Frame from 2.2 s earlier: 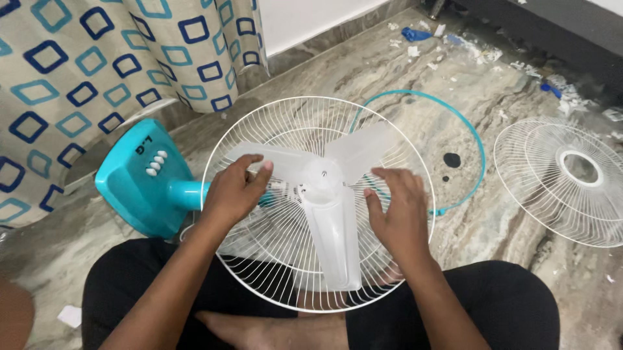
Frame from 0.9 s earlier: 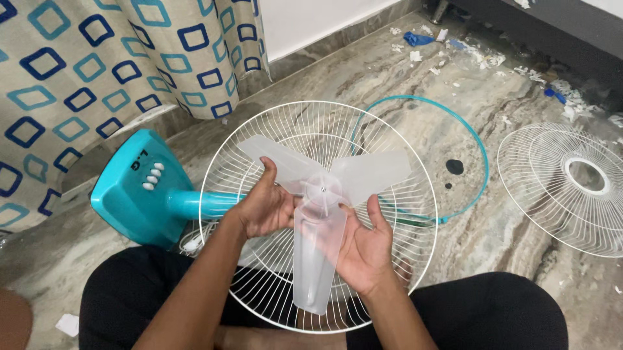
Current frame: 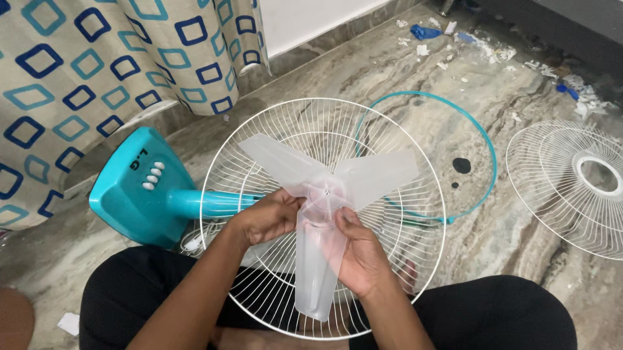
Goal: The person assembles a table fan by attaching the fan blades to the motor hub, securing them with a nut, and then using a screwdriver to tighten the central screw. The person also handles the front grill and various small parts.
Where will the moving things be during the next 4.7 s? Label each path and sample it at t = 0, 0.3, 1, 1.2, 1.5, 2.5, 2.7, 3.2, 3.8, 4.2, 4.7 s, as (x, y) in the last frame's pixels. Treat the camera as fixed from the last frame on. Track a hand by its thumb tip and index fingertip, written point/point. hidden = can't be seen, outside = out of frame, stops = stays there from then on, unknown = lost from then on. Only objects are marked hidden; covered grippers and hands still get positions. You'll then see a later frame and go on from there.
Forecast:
translucent three-blade fan propeller: (326, 192) (325, 194) (324, 205) (309, 231) (334, 171) (330, 186) (324, 187) (326, 175) (369, 152) (372, 159) (372, 161)
left hand: (296, 222)/(322, 191) (314, 220)/(323, 194) (309, 215)/(319, 207) (311, 215)/(318, 203) (321, 208)/(323, 189) (316, 187)/(317, 174) (305, 192)/(306, 186) (294, 177)/(295, 166) (333, 162)/(332, 148) (318, 178)/(329, 167) (324, 183)/(307, 177)
right hand: (336, 212)/(325, 199) (337, 211)/(332, 204) (330, 223)/(327, 203) (324, 248)/(308, 208) (339, 201)/(339, 170) (340, 203)/(334, 191) (332, 205)/(324, 189) (356, 173)/(327, 177) (397, 177)/(387, 159) (398, 178)/(394, 165) (397, 181)/(392, 168)

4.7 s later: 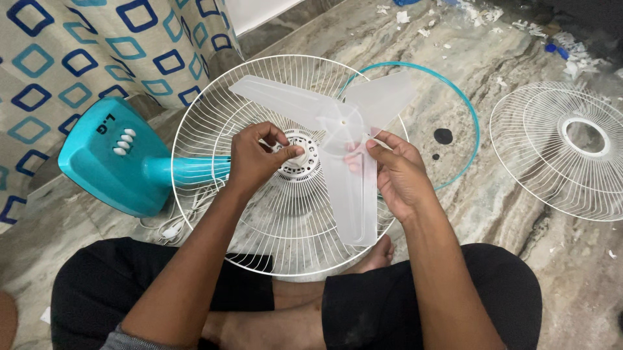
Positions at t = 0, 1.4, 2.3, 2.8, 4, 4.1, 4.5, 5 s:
translucent three-blade fan propeller: (344, 124) (418, 98) (566, 164) (571, 188) (556, 196) stops
left hand: (300, 151)/(283, 147) (408, 121)/(403, 102) (512, 175)/(516, 144) (499, 192)/(501, 171) (502, 118)/(500, 105) (482, 104)/(479, 95) (367, 95)/(366, 91) (285, 134)/(291, 123)
right hand: (368, 142)/(364, 131) (446, 135)/(435, 128) outside (608, 243)/(619, 242) (559, 146)/(557, 138) (536, 131)/(533, 123) (423, 117)/(419, 103) (333, 160)/(328, 145)

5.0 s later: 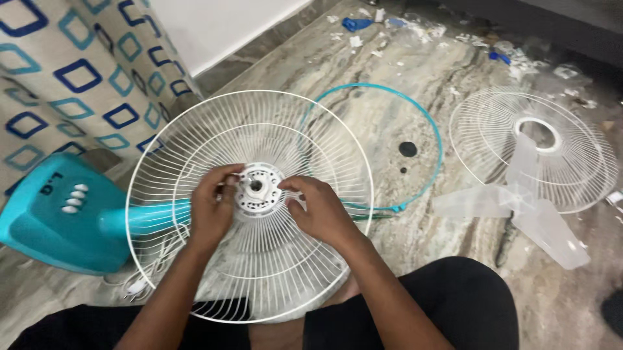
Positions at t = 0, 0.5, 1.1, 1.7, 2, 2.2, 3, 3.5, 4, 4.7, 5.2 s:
left hand: (235, 179)/(240, 166) (251, 203)/(247, 175) (259, 209)/(242, 175) (253, 208)/(239, 183) (248, 208)/(241, 186) (250, 208)/(240, 184) (251, 209)/(237, 194) (241, 213)/(238, 191) (241, 209)/(239, 202) (241, 199)/(243, 173) (239, 201)/(241, 175)
right hand: (288, 201)/(281, 186) (276, 210)/(273, 178) (277, 214)/(271, 188) (253, 220)/(261, 180) (255, 214)/(265, 184) (256, 212)/(266, 189) (272, 206)/(271, 188) (262, 204)/(258, 183) (273, 189)/(256, 186) (245, 213)/(256, 181) (234, 204)/(258, 181)

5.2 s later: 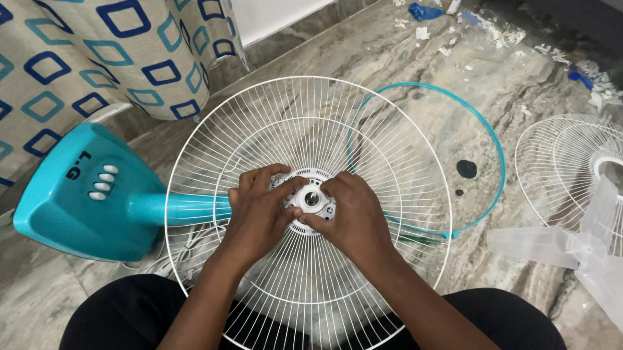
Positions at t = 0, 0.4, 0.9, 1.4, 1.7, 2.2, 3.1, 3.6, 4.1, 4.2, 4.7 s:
left hand: (300, 215)/(305, 185) (303, 215)/(304, 184) (289, 206)/(308, 186) (290, 210)/(295, 197) (290, 209)/(293, 198) (288, 209)/(295, 207) (294, 207)/(312, 177) (299, 214)/(308, 186) (294, 208)/(309, 188) (296, 208)/(309, 188) (301, 217)/(295, 215)
right hand: (297, 220)/(325, 196) (300, 219)/(320, 194) (303, 218)/(315, 195) (310, 225)/(307, 180) (314, 223)/(311, 172) (315, 217)/(311, 175) (328, 207)/(316, 161) (315, 216)/(321, 182) (303, 216)/(323, 197) (308, 218)/(323, 196) (326, 217)/(313, 171)

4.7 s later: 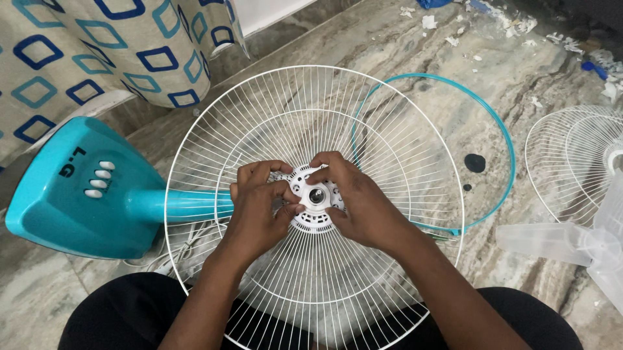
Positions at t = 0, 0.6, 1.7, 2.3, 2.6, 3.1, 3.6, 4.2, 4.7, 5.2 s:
left hand: (302, 213)/(297, 210) (299, 207)/(307, 171) (292, 201)/(304, 187) (296, 202)/(310, 172) (301, 208)/(310, 179) (300, 210)/(301, 187) (290, 219)/(295, 211) (289, 208)/(312, 179) (290, 213)/(297, 205) (289, 211)/(311, 177)
right hand: (328, 213)/(315, 166) (332, 207)/(316, 160) (311, 220)/(326, 190) (331, 201)/(316, 164) (309, 234)/(323, 179) (314, 219)/(320, 191) (326, 215)/(311, 167) (304, 223)/(331, 186) (329, 220)/(312, 184) (325, 226)/(319, 178)

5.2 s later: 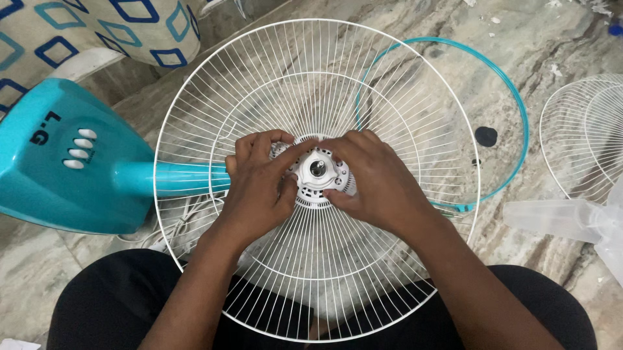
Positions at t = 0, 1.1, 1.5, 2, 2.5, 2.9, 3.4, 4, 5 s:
left hand: (291, 183)/(314, 146) (294, 188)/(306, 156) (293, 188)/(298, 159) (294, 189)/(295, 183) (291, 189)/(309, 154) (293, 188)/(306, 146) (293, 187)/(303, 148) (292, 184)/(303, 144) (292, 185)/(302, 162)
right hand: (329, 198)/(323, 148) (335, 183)/(327, 146) (332, 184)/(322, 148) (351, 173)/(331, 143) (349, 166)/(331, 138) (323, 190)/(323, 141) (339, 175)/(326, 144) (331, 177)/(329, 146) (339, 162)/(328, 140)

